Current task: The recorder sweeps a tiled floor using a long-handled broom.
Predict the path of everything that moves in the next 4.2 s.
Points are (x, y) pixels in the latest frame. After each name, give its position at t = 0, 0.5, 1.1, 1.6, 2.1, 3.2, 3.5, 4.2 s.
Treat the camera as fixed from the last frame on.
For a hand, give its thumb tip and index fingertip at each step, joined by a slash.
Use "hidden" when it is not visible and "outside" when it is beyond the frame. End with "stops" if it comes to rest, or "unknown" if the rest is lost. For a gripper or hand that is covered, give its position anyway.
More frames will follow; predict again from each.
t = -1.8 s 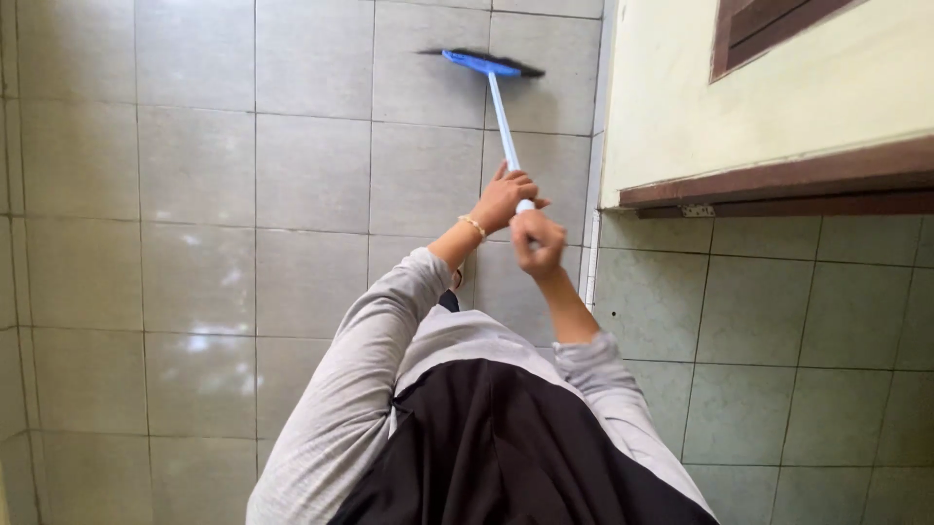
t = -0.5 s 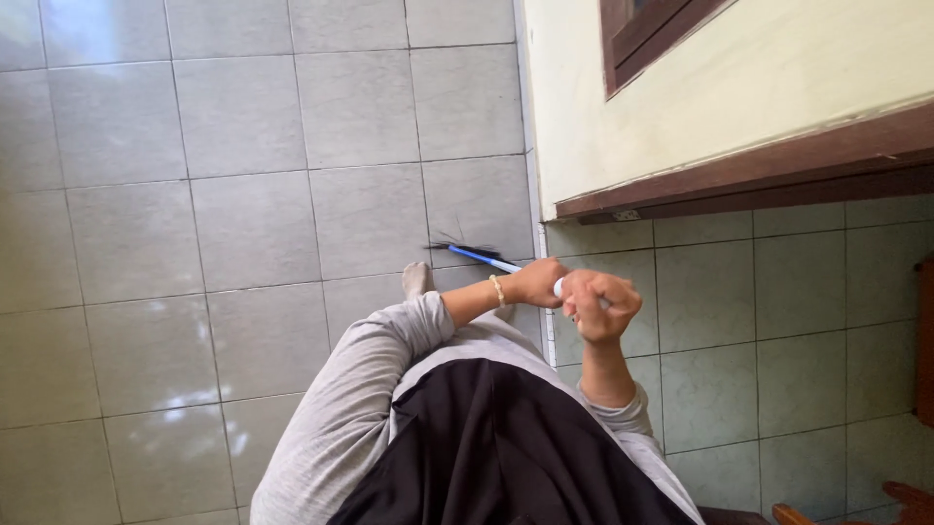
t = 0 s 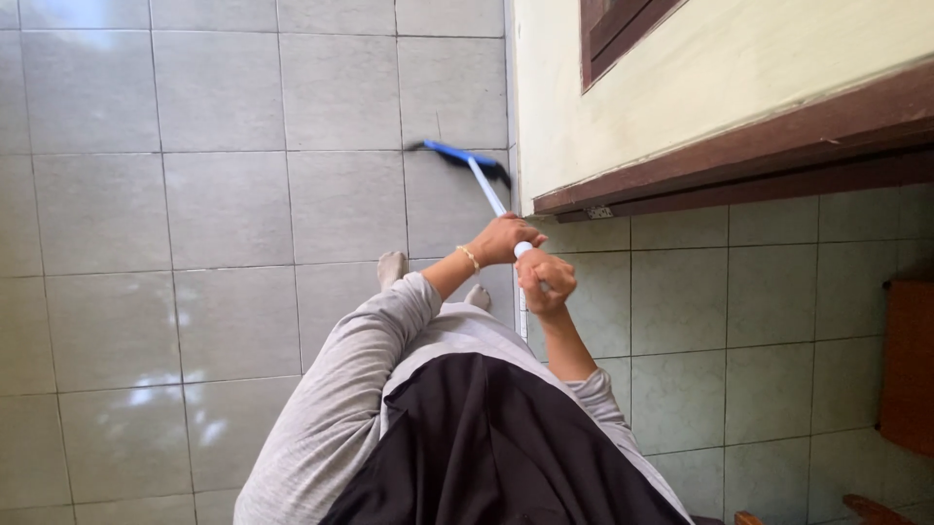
blue long-handled broom with black bristles: (487, 191) (506, 225) (471, 172) (453, 259) (383, 174) (272, 142) (245, 285) (196, 305)
left hand: (542, 244)/(529, 246) (570, 295)/(554, 287) (523, 241)/(511, 239) (522, 294)/(518, 292) (448, 223)/(448, 220) (369, 212)/(356, 214) (360, 327)/(353, 321) (290, 342)/(294, 333)
right hand: (527, 264)/(538, 283) (578, 326)/(583, 346) (516, 275)/(525, 287) (519, 315)/(528, 333) (420, 245)/(430, 252) (315, 253)/(326, 269) (279, 379)/(296, 399) (184, 391)/(198, 408)

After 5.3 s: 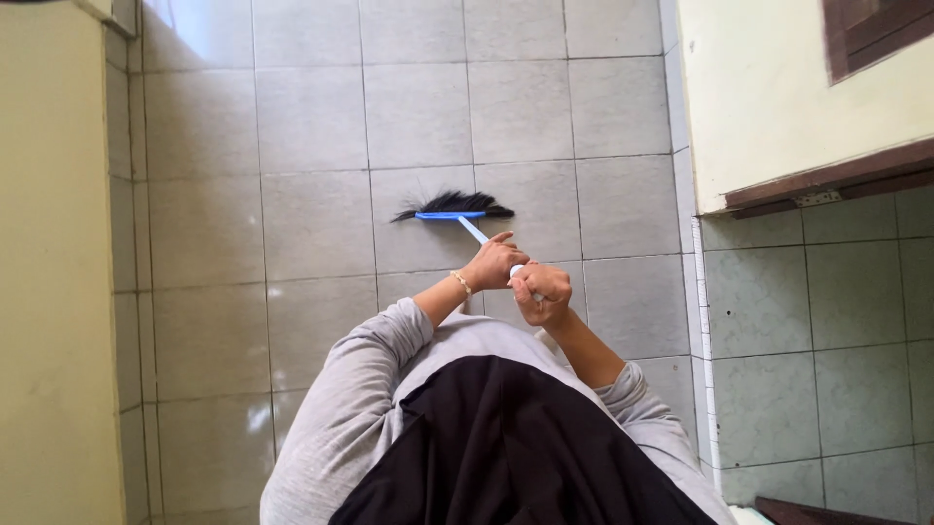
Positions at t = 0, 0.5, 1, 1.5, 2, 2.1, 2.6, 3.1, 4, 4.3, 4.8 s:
blue long-handled broom with black bristles: (477, 235) (481, 198) (493, 148) (529, 109) (521, 65) (514, 55) outside outside outside outside outside
left hand: (529, 272)/(527, 267) (531, 261)/(515, 257) (521, 228)/(523, 222) (573, 177)/(565, 178) (561, 124)/(547, 136) (554, 118)/(540, 130) (550, 100)/(530, 99) (503, 31)/(494, 32) (516, 18)/(498, 20) (502, 43)/(504, 45) (530, 29)/(511, 41)
right hand: (518, 276)/(523, 290) (507, 276)/(519, 291) (510, 226)/(517, 236) (567, 141)/(577, 153) (558, 92)/(569, 110) (549, 88)/(558, 105) (537, 32)/(549, 50) outside outside outside outside

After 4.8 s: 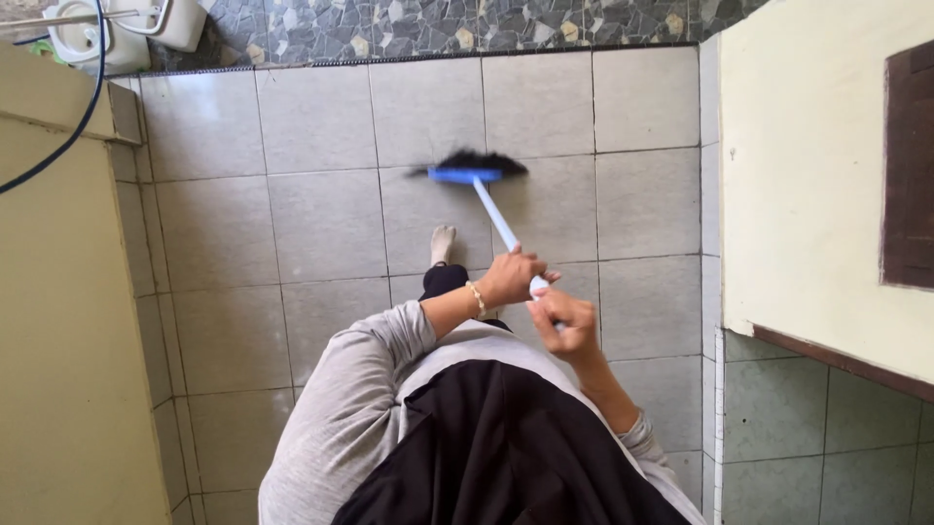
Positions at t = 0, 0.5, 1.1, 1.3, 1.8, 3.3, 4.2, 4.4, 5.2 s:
blue long-handled broom with black bristles: (498, 220) (466, 75) (447, 47) outside (449, 62) (417, 95) (376, 320) (353, 277) (294, 117)
left hand: (556, 284)/(535, 279) (510, 164)/(501, 156) (498, 144)/(486, 144) (509, 90)/(488, 99) (498, 155)/(486, 159) (501, 176)/(478, 183) (432, 377)/(442, 373) (415, 340)/(427, 333) (364, 203)/(352, 197)
right hand: (529, 301)/(545, 319) (487, 162)/(496, 175) (463, 133)/(474, 150) (463, 111)/(479, 135) (464, 153)/(475, 167) (444, 213)/(456, 231) (397, 427)/(401, 457) (367, 365)/(374, 390) (287, 218)/(290, 233)

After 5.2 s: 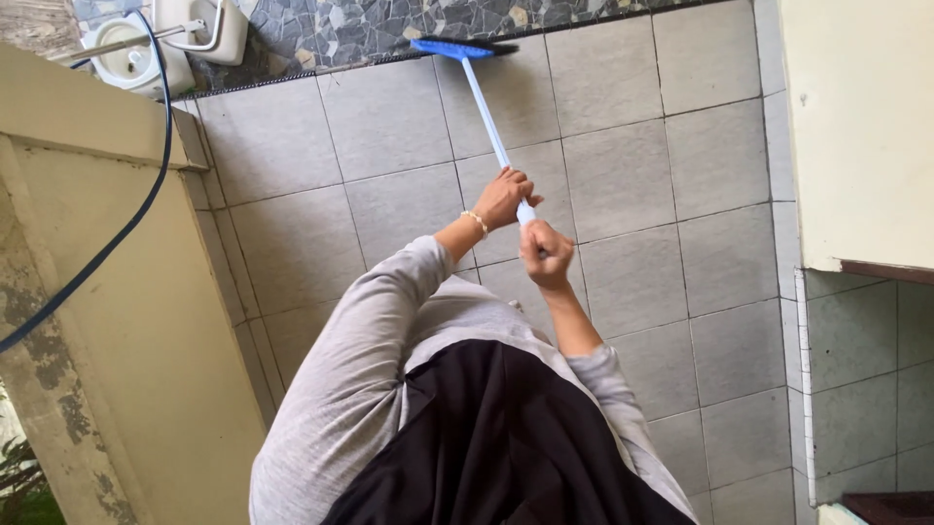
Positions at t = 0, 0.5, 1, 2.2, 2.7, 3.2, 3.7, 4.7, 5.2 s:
blue long-handled broom with black bristles: (490, 127) (465, 182) (448, 150) (369, 155) (366, 242) (359, 275) (332, 315) (218, 207) (194, 141)
left hand: (540, 203)/(523, 200) (520, 252)/(513, 247) (528, 225)/(504, 222) (444, 207)/(432, 208) (459, 281)/(433, 282) (433, 282)/(423, 294) (413, 344)/(398, 348) (310, 261)/(306, 255) (290, 214)/(278, 213)
right hand: (525, 229)/(529, 244) (508, 268)/(515, 282) (507, 258)/(524, 273) (415, 242)/(431, 250) (425, 350)/(433, 352) (410, 347)/(405, 356) (362, 429)/(368, 428) (224, 295)/(236, 305) (200, 259)/(213, 267)

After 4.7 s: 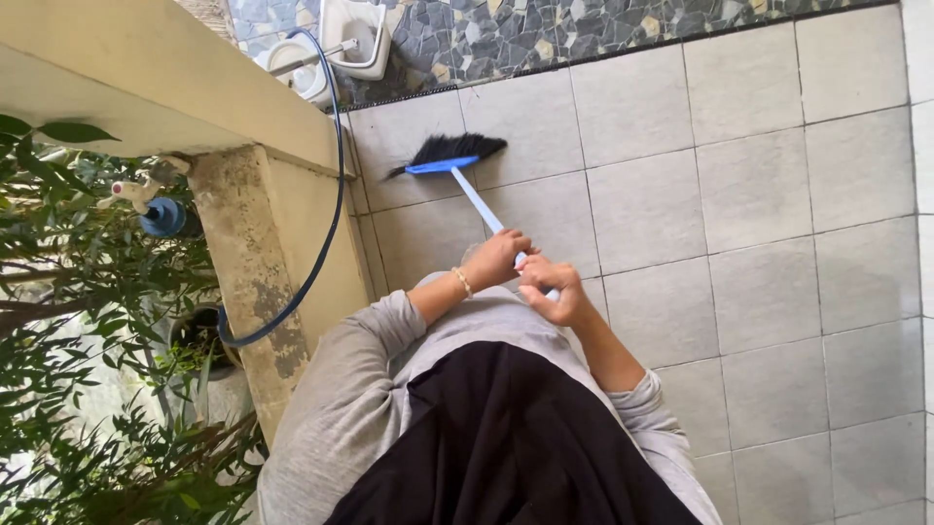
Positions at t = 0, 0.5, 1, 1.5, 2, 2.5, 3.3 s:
blue long-handled broom with black bristles: (482, 209) (477, 147) (499, 175) (517, 186) (535, 177) (580, 199) (654, 326)
left hand: (534, 261)/(528, 255) (527, 216)/(514, 215) (542, 230)/(528, 224) (547, 248)/(549, 238) (585, 208)/(572, 209) (596, 260)/(595, 240) (619, 307)/(617, 303)
right hand: (526, 289)/(537, 299) (502, 256)/(514, 263) (521, 241)/(526, 257) (532, 256)/(541, 269) (600, 194)/(585, 210) (580, 226)/(597, 206) (605, 308)/(620, 303)

